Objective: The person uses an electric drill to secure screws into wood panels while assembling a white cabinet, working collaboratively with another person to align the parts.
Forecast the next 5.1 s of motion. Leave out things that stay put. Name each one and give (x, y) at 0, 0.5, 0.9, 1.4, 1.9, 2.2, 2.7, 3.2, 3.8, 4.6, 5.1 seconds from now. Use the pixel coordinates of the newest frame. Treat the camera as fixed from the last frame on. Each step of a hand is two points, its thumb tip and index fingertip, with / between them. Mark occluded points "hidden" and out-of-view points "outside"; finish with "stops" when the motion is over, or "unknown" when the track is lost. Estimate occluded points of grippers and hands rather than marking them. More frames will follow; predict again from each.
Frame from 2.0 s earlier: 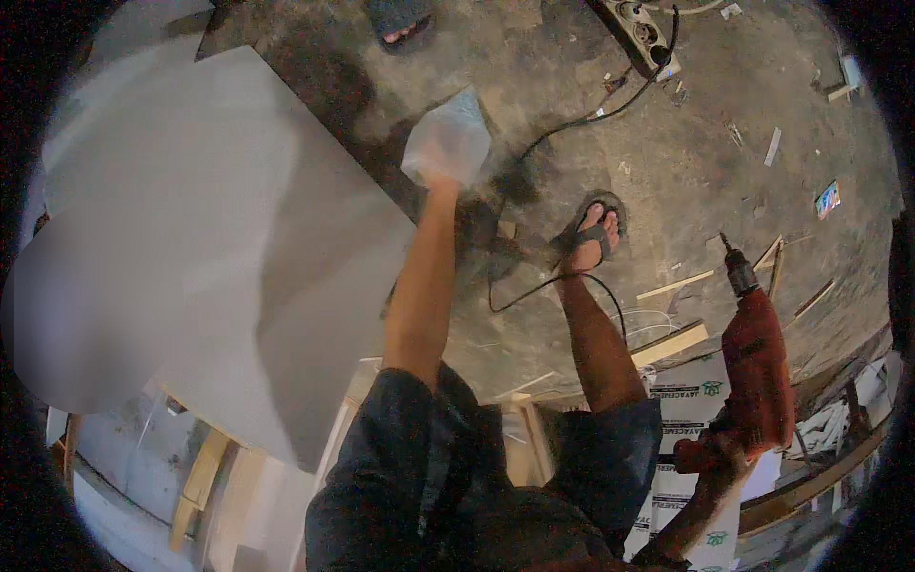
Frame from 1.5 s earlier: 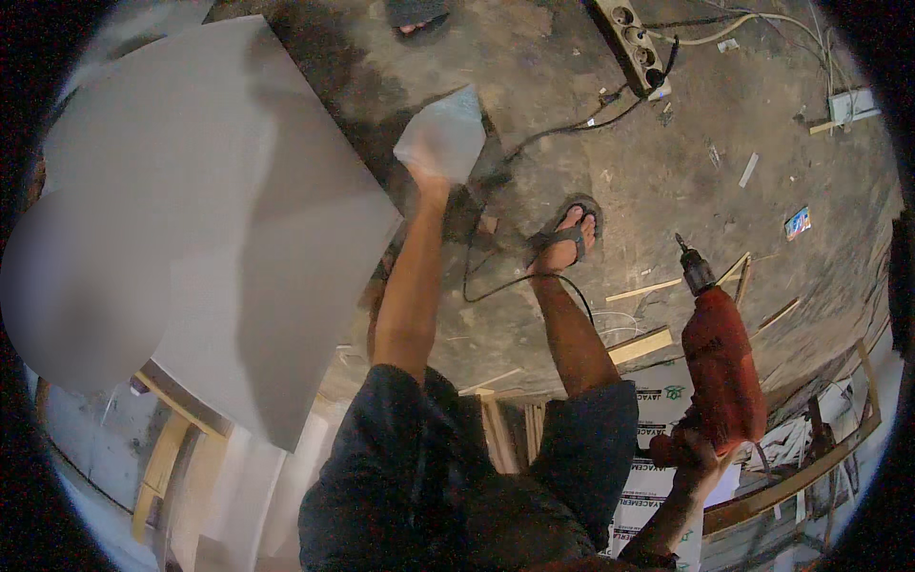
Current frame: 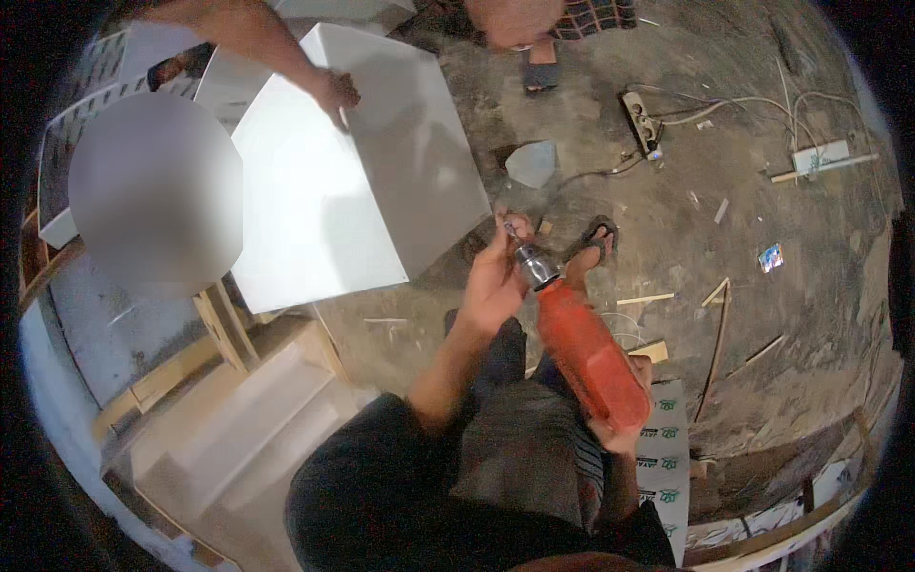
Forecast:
red electric drill: (586, 347) (592, 342) (602, 337) (603, 339) (601, 341) (594, 339) (546, 304) (505, 294) (532, 300) (543, 321) (537, 316)
small metal screw: (508, 225) (509, 227) (518, 218) (522, 214) (524, 217) (494, 205) (435, 173) (385, 168) (445, 195) (487, 186) (483, 183)
left hand: (491, 219)/(509, 214) (499, 224)/(507, 209) (497, 210)/(514, 208) (504, 208)/(520, 202) (510, 211)/(523, 197) (481, 201)/(494, 189) (422, 169)/(446, 166) (376, 172)/(403, 163) (348, 169)/(378, 165) (317, 52)/(287, 42) (316, 47)/(287, 38)
right hand: (582, 400)/(614, 352) (596, 384)/(618, 347) (597, 385)/(626, 350) (600, 386)/(627, 341) (598, 387)/(620, 355) (591, 395)/(604, 368) (516, 371)/(541, 339) (494, 332)/(512, 299) (524, 335)/(535, 327) (518, 372)/(541, 355) (509, 373)/(532, 356)

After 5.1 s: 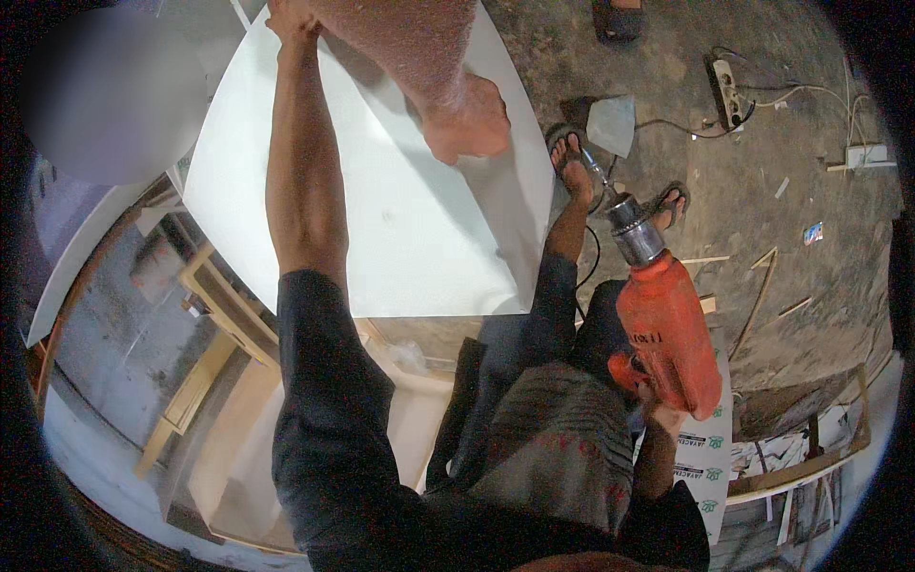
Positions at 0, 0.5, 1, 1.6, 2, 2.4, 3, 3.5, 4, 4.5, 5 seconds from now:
red electric drill: (666, 326) (653, 330) (661, 329) (674, 337) (616, 324) (610, 294) (569, 264) (549, 268) (522, 262) (513, 250) (508, 239)
small metal screw: (590, 162) (569, 204) (586, 195) (601, 215) (531, 197) (492, 170) (492, 153) (495, 153) (482, 154) (478, 153) (471, 155)
left hand: outside (394, 57)/(334, 44) (495, 158)/(442, 137) (488, 143)/(420, 129) (500, 207)/(512, 184) (479, 177)/(507, 164) (486, 157)/(508, 142) (487, 156)/(512, 146) (487, 172)/(525, 152) (484, 166)/(524, 151) (480, 158)/(514, 146)
right hand: (642, 387)/(664, 368) (642, 386)/(662, 354) (645, 377)/(648, 360) (666, 378)/(676, 356) (614, 372)/(640, 330) (605, 353)/(619, 338) (550, 315)/(588, 271) (532, 311)/(573, 263) (511, 308)/(554, 250) (501, 309)/(548, 240) (506, 302)/(529, 223)

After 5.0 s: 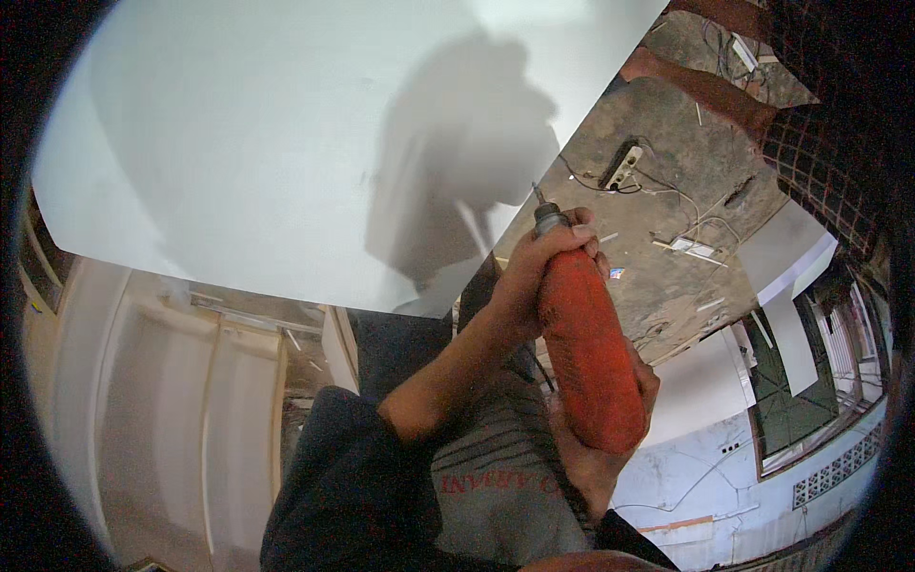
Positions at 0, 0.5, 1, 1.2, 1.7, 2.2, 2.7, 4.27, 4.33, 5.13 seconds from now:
red electric drill: (588, 340) (567, 344) (594, 328) (590, 335) (586, 337) (582, 330) (577, 333) (584, 348) (582, 346) (579, 339)
left hand: (580, 228)/(588, 218) (555, 227)/(566, 215) (531, 184)/(560, 183) (525, 181)/(557, 184) (522, 178)/(548, 183) (523, 177)/(549, 178) (520, 177)/(555, 179) (520, 202)/(551, 203) (517, 195)/(548, 194) (523, 183)/(547, 182)
right hand: (558, 390)/(628, 346) (551, 375)/(605, 344) (642, 334)/(647, 298) (580, 393)/(636, 339) (563, 393)/(638, 334) (554, 412)/(624, 326) (546, 396)/(626, 349) (535, 408)/(608, 369) stops

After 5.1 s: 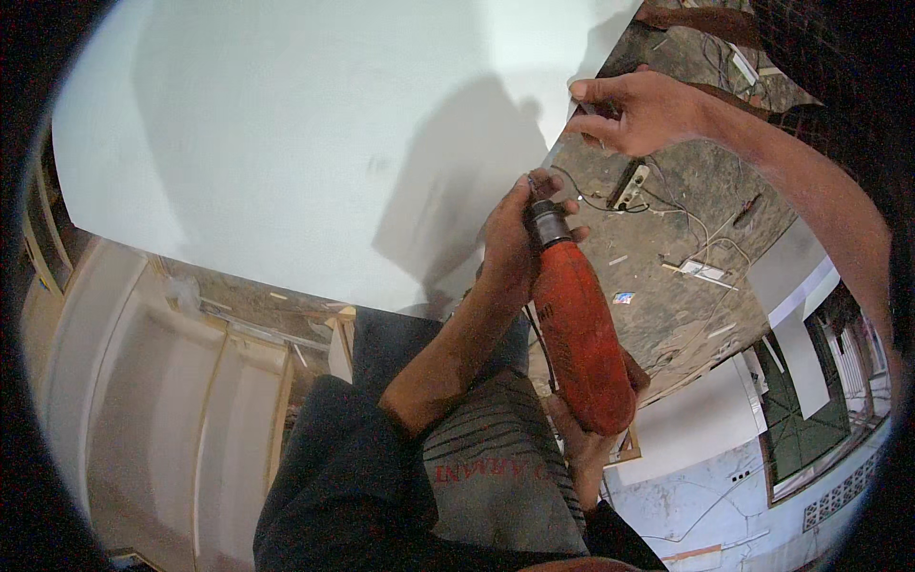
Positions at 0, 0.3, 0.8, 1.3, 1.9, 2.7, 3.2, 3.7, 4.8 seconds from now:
left hand: (524, 177)/(548, 177) (522, 180)/(543, 181) (523, 185)/(545, 192) (525, 181)/(550, 186) (523, 180)/(544, 189) (521, 190)/(559, 199) (512, 182)/(543, 182) (518, 186)/(549, 189) (554, 206)/(571, 202)

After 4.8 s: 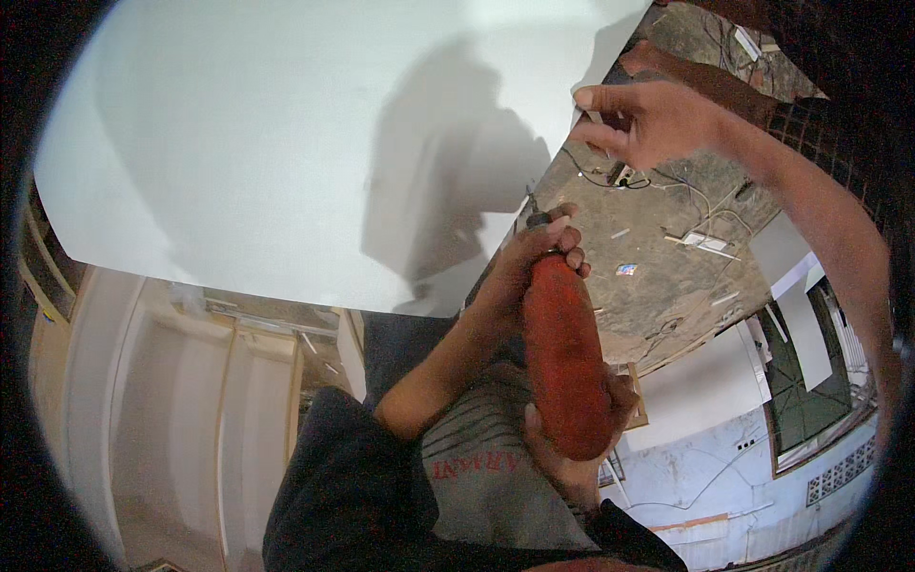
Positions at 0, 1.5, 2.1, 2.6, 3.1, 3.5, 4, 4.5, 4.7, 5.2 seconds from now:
red electric drill: (565, 347) (593, 315) (581, 262) (586, 252) (588, 242) (579, 245) (584, 263) (615, 367) (626, 409) (639, 442)
left hand: (554, 222)/(571, 210) (516, 186)/(513, 183) (518, 121)/(513, 116) (525, 125)/(524, 119) (533, 130)/(531, 125) (532, 122)/(533, 117) (512, 174)/(505, 169) (556, 336)/(550, 322) (578, 385)/(576, 368) (629, 460)/(635, 445)

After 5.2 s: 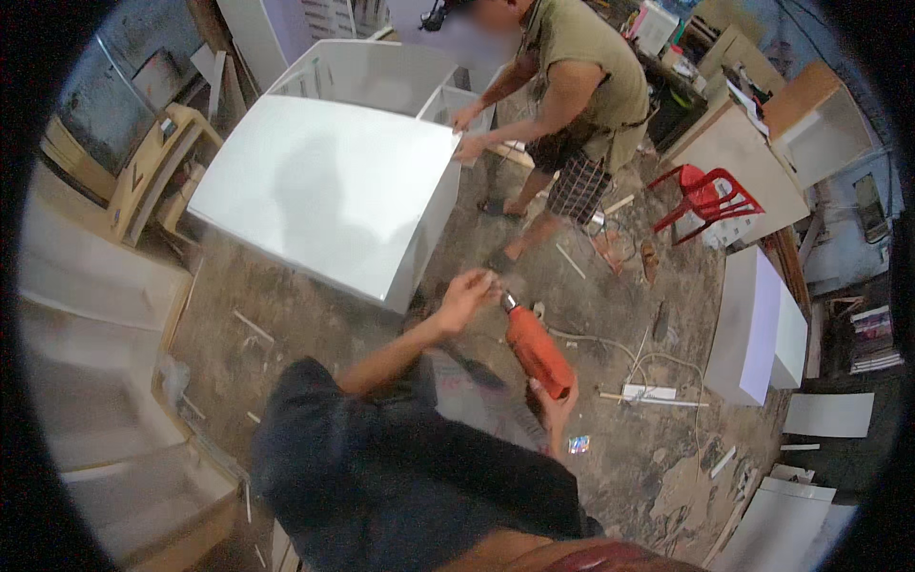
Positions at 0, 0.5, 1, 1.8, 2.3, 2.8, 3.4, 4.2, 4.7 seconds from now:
red electric drill: (538, 350) (549, 369) (543, 374) (555, 369) (551, 365) (518, 372) (467, 364) (476, 365) (476, 362)
left hand: (484, 275)/(490, 277) (504, 296)/(508, 295) (499, 293)/(505, 296) (506, 282)/(512, 284) (506, 281)/(508, 282) (438, 310)/(438, 310) (444, 302)/(448, 298) (453, 302)/(452, 296) (445, 299)/(446, 291)
right hand: (532, 384)/(563, 367) (541, 403)/(578, 390) (538, 406)/(569, 388) (550, 406)/(574, 386) (547, 398)/(575, 383) (517, 381)/(525, 391) (476, 370)/(466, 377) (475, 368)/(478, 381) (474, 365)/(477, 377)

